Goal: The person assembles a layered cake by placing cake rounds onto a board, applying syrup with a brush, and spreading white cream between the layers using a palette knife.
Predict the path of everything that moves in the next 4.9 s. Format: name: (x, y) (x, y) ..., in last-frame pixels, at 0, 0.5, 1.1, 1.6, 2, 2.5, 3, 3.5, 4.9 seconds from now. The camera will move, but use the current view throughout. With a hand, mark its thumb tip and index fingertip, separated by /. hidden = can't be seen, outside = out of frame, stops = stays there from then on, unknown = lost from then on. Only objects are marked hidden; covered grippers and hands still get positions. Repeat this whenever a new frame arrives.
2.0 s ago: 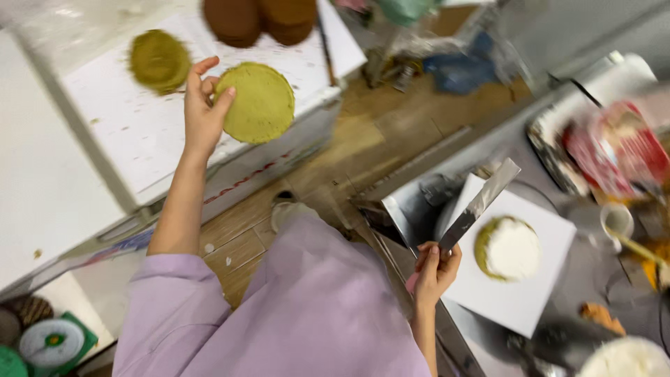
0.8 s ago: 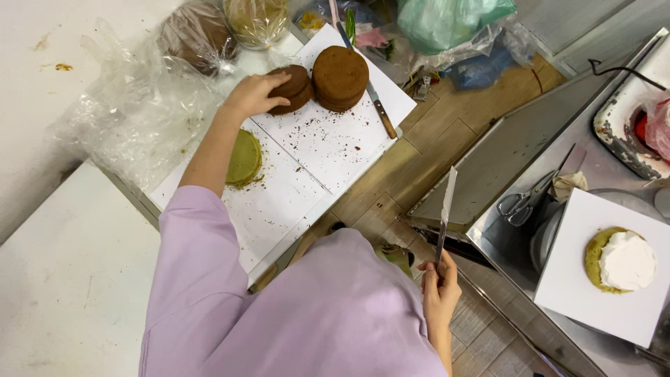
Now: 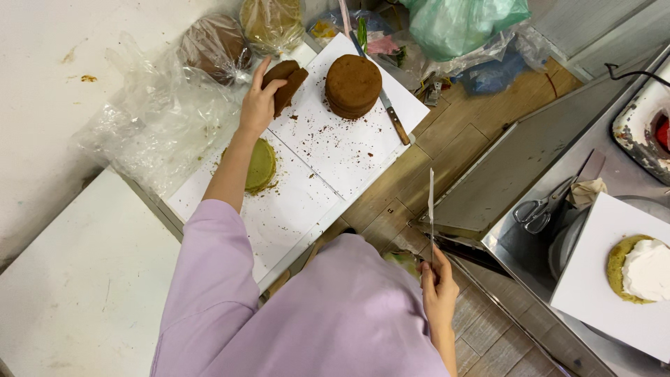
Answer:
cracked brown cake round: (278, 81) (278, 75) (519, 197) (660, 320) (594, 277) (600, 262) (662, 294) outside outside
dark brown cake round: (292, 89) (329, 119) stops
pink-handled palette knife: (431, 225) (426, 222) (539, 284) (664, 376) outside outside outside (667, 347) outside
square white cake board: (623, 274) (623, 274) (623, 274) (595, 282) (578, 289) (601, 282) (618, 287) (625, 285) (593, 275)
left hand: (271, 93)/(285, 85) (281, 88)/(279, 78) (476, 158)/(481, 138) (628, 262)/(625, 251) (546, 224)/(540, 216) (550, 209)/(545, 199) (621, 240)/(610, 227) (643, 272)/(628, 245) (523, 246)/(536, 223)
right hand: (425, 267)/(435, 246) (424, 266)/(433, 245) (507, 301)/(534, 296) (620, 373)/outside (538, 370)/(563, 369) (611, 364)/(654, 374) (590, 338)/(639, 354) (588, 335)/(635, 351) outside

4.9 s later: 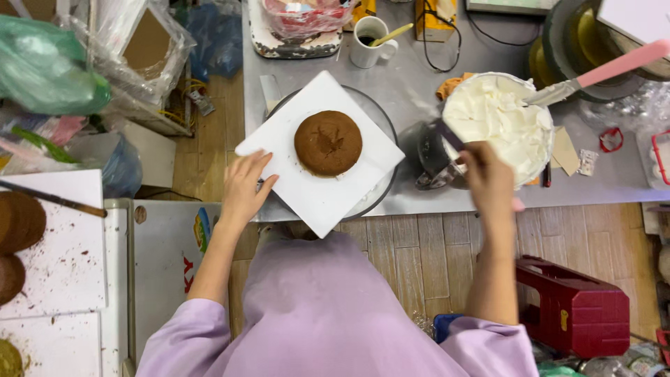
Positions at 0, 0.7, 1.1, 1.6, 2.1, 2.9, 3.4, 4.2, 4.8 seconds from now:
pink-handled palette knife: (456, 141) (385, 123) (226, 159) (235, 172) (237, 175) (241, 174) (225, 164) (232, 149) (239, 152)
yellow-handled pastry brush: (390, 36) (390, 36) (390, 36) outside outside outside outside (330, 120) (366, 125)
left hand: (278, 178)/(269, 155) (337, 220)/(326, 171) (280, 190)/(285, 188) (282, 201)/(286, 199) (284, 204)/(287, 199) (286, 204)/(288, 199) (281, 192)/(281, 188) (286, 183)/(287, 179) (288, 189)/(288, 185)
right hand: (464, 154)/(463, 148) (384, 160)/(386, 152) (410, 49)/(415, 46) (416, 11)/(417, 22) (411, 5)/(417, 9) (417, 7)/(422, 16) outside/(438, 0) (396, 112)/(402, 119) (412, 104)/(417, 111)

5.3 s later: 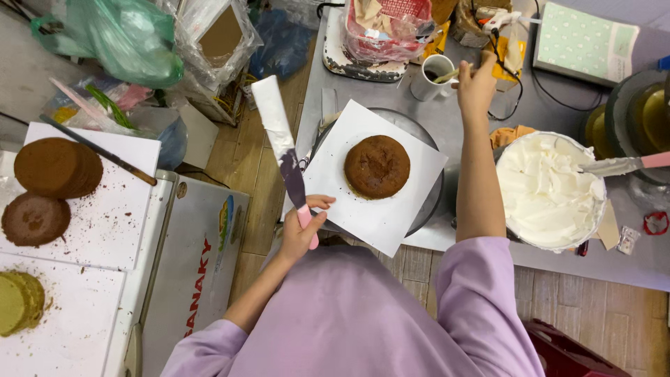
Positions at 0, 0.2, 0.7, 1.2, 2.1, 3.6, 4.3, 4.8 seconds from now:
pink-handled palette knife: (288, 165) (346, 180) (533, 229) (541, 200) (405, 189) (514, 197) (412, 190) (396, 199)
left hand: (325, 215)/(327, 210) (360, 237)/(361, 229) (427, 290)/(438, 250) (462, 231)/(469, 194) (325, 165)/(308, 138) (311, 161)/(293, 140) (318, 167)/(299, 147) (320, 169)/(301, 148)
right hand: (462, 65)/(482, 56) (440, 110)/(472, 82) (508, 255)/(499, 246) (550, 217)/(550, 191) (421, 232)/(417, 205) (518, 243)/(516, 211) (430, 223)/(420, 204) (421, 232)/(415, 212)

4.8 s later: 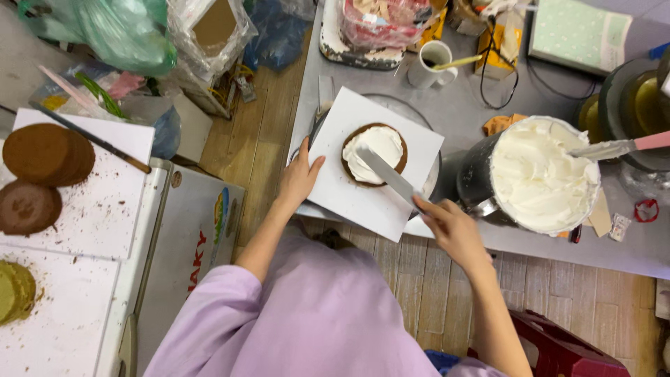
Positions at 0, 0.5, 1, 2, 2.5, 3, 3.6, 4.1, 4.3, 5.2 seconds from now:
green cake round: (7, 292) (7, 292) (7, 292) (7, 292) (7, 292) (7, 292) (7, 292) outside outside (314, 239)
pink-handled palette knife: (401, 185) (418, 175) (397, 179) (537, 188) (420, 183) (389, 202) (266, 232) (170, 275) (191, 268) (453, 210)
square white cake board: (370, 163) (370, 163) (370, 163) (370, 163) (370, 163) (370, 163) (370, 163) (370, 163) (370, 163) (374, 180)
left hand: (323, 159)/(304, 139) (322, 159)/(303, 139) (324, 156)/(305, 137) (307, 156)/(289, 137) (307, 155)/(288, 136) (305, 159)/(285, 141) (182, 244)/(159, 229) (16, 326)/outside outside (319, 182)/(322, 168)
right hand: (426, 218)/(420, 198) (431, 214)/(423, 194) (417, 214)/(412, 192) (543, 216)/(537, 195) (435, 218)/(428, 197) (420, 236)/(414, 214) (280, 257)/(274, 254) (186, 293)/(183, 288) (202, 287)/(199, 282) (430, 234)/(435, 225)

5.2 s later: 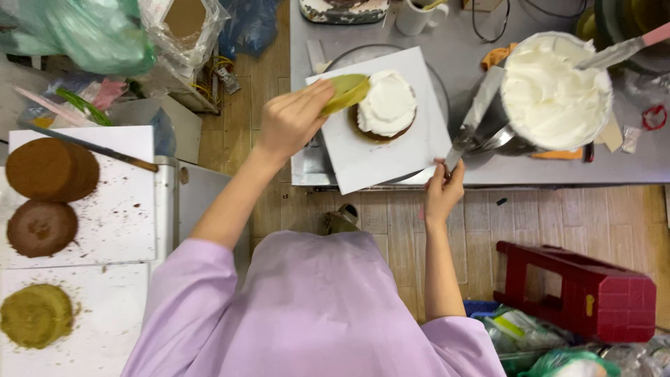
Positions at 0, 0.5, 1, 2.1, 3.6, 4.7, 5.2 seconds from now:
green cake round: (342, 93) (391, 85) (386, 89) (385, 86) (412, 77) (390, 63) (390, 63)
pink-handled palette knife: (464, 136) (463, 115) (455, 127) (588, 99) (474, 109) (533, 88) (519, 66)
square white cake board: (379, 119) (383, 110) (383, 107) (387, 99) (405, 100) (384, 84) (384, 84)
left hand: (327, 108)/(330, 88) (393, 100)/(401, 91) (389, 133)/(393, 102) (412, 122)/(410, 80) (410, 125)/(412, 82) (326, 101)/(300, 87) (332, 99)/(307, 85)
right hand: (441, 164)/(446, 156) (444, 144)/(452, 133) (438, 149)/(442, 138) (532, 136)/(537, 121) (441, 142)/(466, 140) (542, 96)/(547, 87) (539, 119)/(535, 90)

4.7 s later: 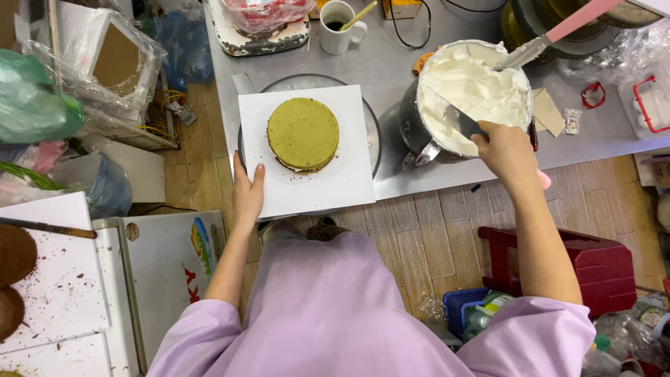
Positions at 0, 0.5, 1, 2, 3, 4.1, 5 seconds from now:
pink-handled palette knife: (469, 128) (437, 126) (372, 152) (371, 174) (490, 141) (350, 172) (377, 150)
left hand: (260, 166)/(234, 152) (267, 162)/(242, 147) (270, 163)/(244, 148) (270, 161)/(245, 145) (259, 162)/(234, 148) (261, 166)/(238, 152) (262, 168)/(238, 154)
right hand: (478, 136)/(482, 126) (466, 179)/(457, 150) (399, 182)/(386, 163) (405, 196)/(394, 179) (510, 161)/(498, 147) (384, 191)/(366, 177) (396, 179)/(389, 165)

